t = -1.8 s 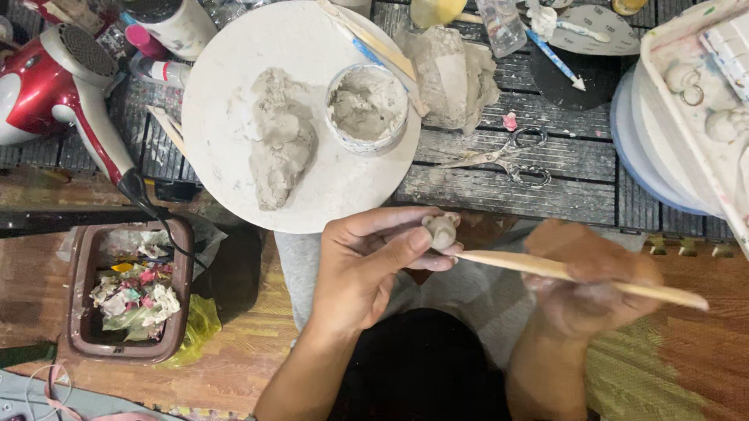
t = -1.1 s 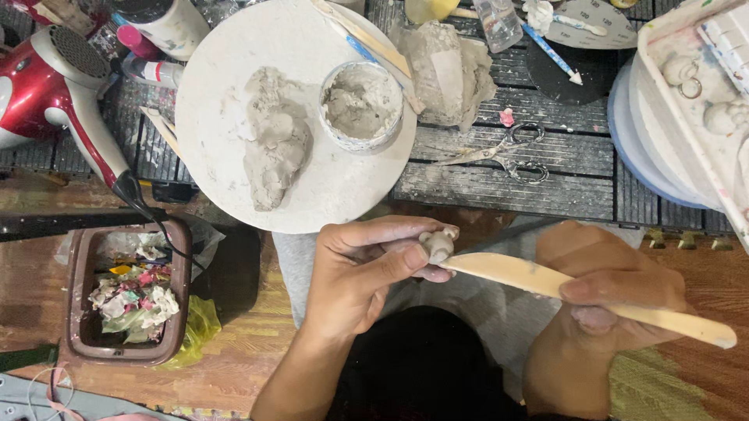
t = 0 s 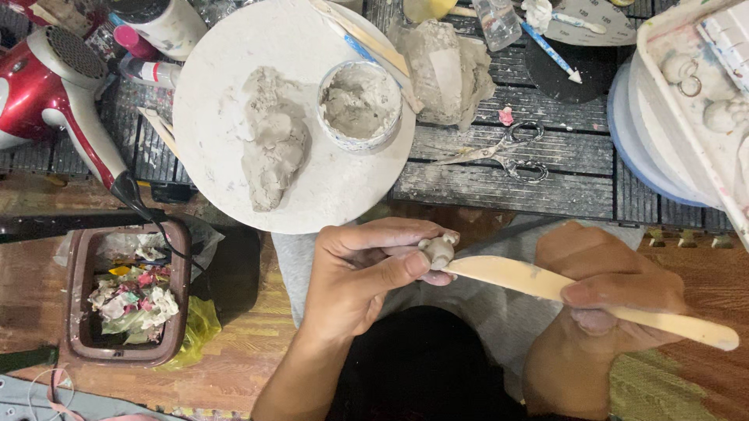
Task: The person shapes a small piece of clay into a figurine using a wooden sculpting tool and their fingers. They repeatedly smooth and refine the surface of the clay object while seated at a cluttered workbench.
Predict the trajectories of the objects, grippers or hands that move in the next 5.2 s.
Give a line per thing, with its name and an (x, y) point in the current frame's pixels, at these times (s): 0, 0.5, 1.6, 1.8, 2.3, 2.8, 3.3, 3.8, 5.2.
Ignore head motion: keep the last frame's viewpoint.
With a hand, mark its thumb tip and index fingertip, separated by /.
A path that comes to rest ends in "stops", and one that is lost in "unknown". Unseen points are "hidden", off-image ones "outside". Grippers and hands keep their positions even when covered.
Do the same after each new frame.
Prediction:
small gray clay figurine: (439, 250) (439, 258) (446, 251) (437, 268) (435, 272) (437, 273) (444, 283) (440, 283) (434, 281)
wooden knife-shaped sculpting tool: (591, 298) (599, 317) (577, 321) (576, 332) (554, 354) (583, 334) (533, 310) (531, 306) (521, 357)
left hand: (417, 259)/(422, 233) (421, 270)/(433, 237) (425, 256)/(439, 240) (429, 286)/(434, 253) (425, 289)/(425, 231) (424, 290)/(425, 235) (435, 312)/(438, 266) (428, 308)/(434, 267) (431, 304)/(430, 263)
right hand: (583, 317)/(574, 291) (621, 336)/(590, 299) (592, 343)/(546, 306) (592, 356)/(574, 319) (568, 373)/(550, 330) (625, 351)/(579, 312) (574, 312)/(534, 299) (576, 296)/(533, 301) (517, 384)/(523, 358)

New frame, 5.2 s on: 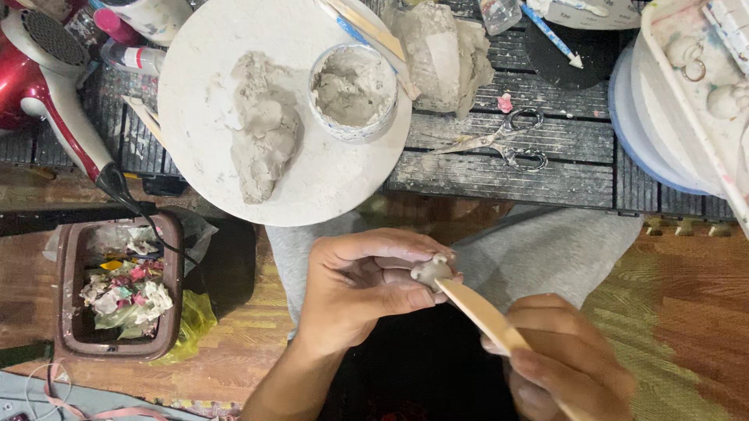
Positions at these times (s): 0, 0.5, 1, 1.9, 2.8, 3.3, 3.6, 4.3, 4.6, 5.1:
small gray clay figurine: (432, 272) (444, 281) (446, 270) (445, 270) (443, 261) (447, 255) (442, 252) (447, 268) (450, 278) (446, 287)
wooden knife-shaped sculpting tool: (520, 349) (581, 350) (569, 356) (532, 356) (571, 338) (574, 312) (573, 317) (566, 314) (551, 296) (545, 292)
left hand: (428, 296)/(427, 255) (433, 311)/(440, 259) (444, 300)/(448, 249) (439, 295)/(441, 246) (443, 288)/(444, 240) (417, 250)/(445, 231) (426, 258)/(440, 230) (425, 284)/(438, 245) (428, 299)/(437, 256) (430, 308)/(438, 262)
right hand: (515, 375)/(521, 349) (629, 375)/(566, 330) (598, 382)/(558, 322) (538, 381)/(539, 347) (595, 377)/(578, 329) (591, 339)/(578, 304) (588, 339)/(577, 306) (613, 330)/(563, 312) (610, 293)/(552, 294) (607, 286)/(548, 290)

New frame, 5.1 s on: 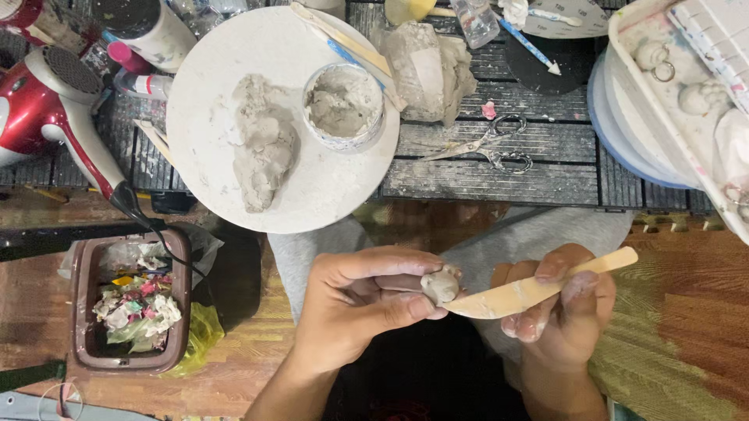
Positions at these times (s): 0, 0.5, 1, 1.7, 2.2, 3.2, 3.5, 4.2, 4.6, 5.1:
small gray clay figurine: (441, 285) (447, 305) (448, 301) (452, 313) (450, 315) (461, 340) (461, 358) (454, 407) (458, 406) (433, 308)
wooden knife-shaped sculpting tool: (538, 288) (562, 295) (599, 342) (592, 327) (605, 332) (589, 292) (558, 288) (496, 304) (514, 255) (592, 298)
left hand: (427, 306)/(432, 262) (425, 312)/(439, 279) (427, 307)/(446, 276) (427, 318)/(448, 287) (424, 302)/(453, 287) (442, 346)/(469, 317) (445, 360)/(472, 338) (444, 407)/(462, 397) (436, 408)/(468, 392) (430, 337)/(438, 277)
right hand: (596, 278)/(541, 285) (622, 293)/(564, 289) (631, 349)/(584, 336) (621, 327)/(582, 313) (640, 333)/(590, 321) (595, 304)/(567, 286) (559, 301)/(541, 282) (501, 311)/(479, 309) (517, 256)/(489, 261) (622, 300)/(603, 290)

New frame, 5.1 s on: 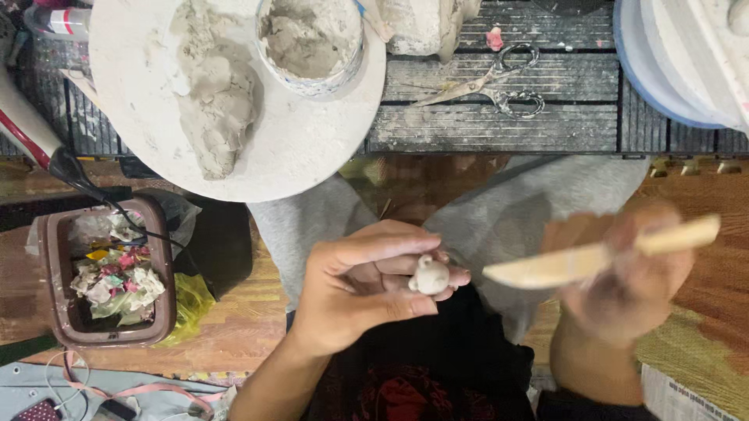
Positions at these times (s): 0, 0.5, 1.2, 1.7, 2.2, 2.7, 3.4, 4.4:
small gray clay figurine: (429, 276) (433, 301) (437, 313) (442, 322) (450, 328) (451, 335) (445, 352) (444, 347)
wooden knife-shaped sculpting tool: (602, 256) (548, 313) (566, 320) (567, 310) (573, 321) (567, 314) stops
left hand: (427, 306)/(434, 243) (438, 329)/(432, 276) (436, 342)/(436, 278) (433, 351)/(440, 281) (432, 354)/(441, 318) (427, 372)/(438, 350) (436, 378)/(443, 345) (430, 367)/(446, 331)
right hand: (634, 258)/(614, 248) (578, 313)/(564, 298) (601, 316)/(580, 304) (599, 305)/(579, 302) (599, 316)/(579, 305) (587, 317)/(565, 305) (580, 307)/(565, 302) (592, 299)/(573, 293)

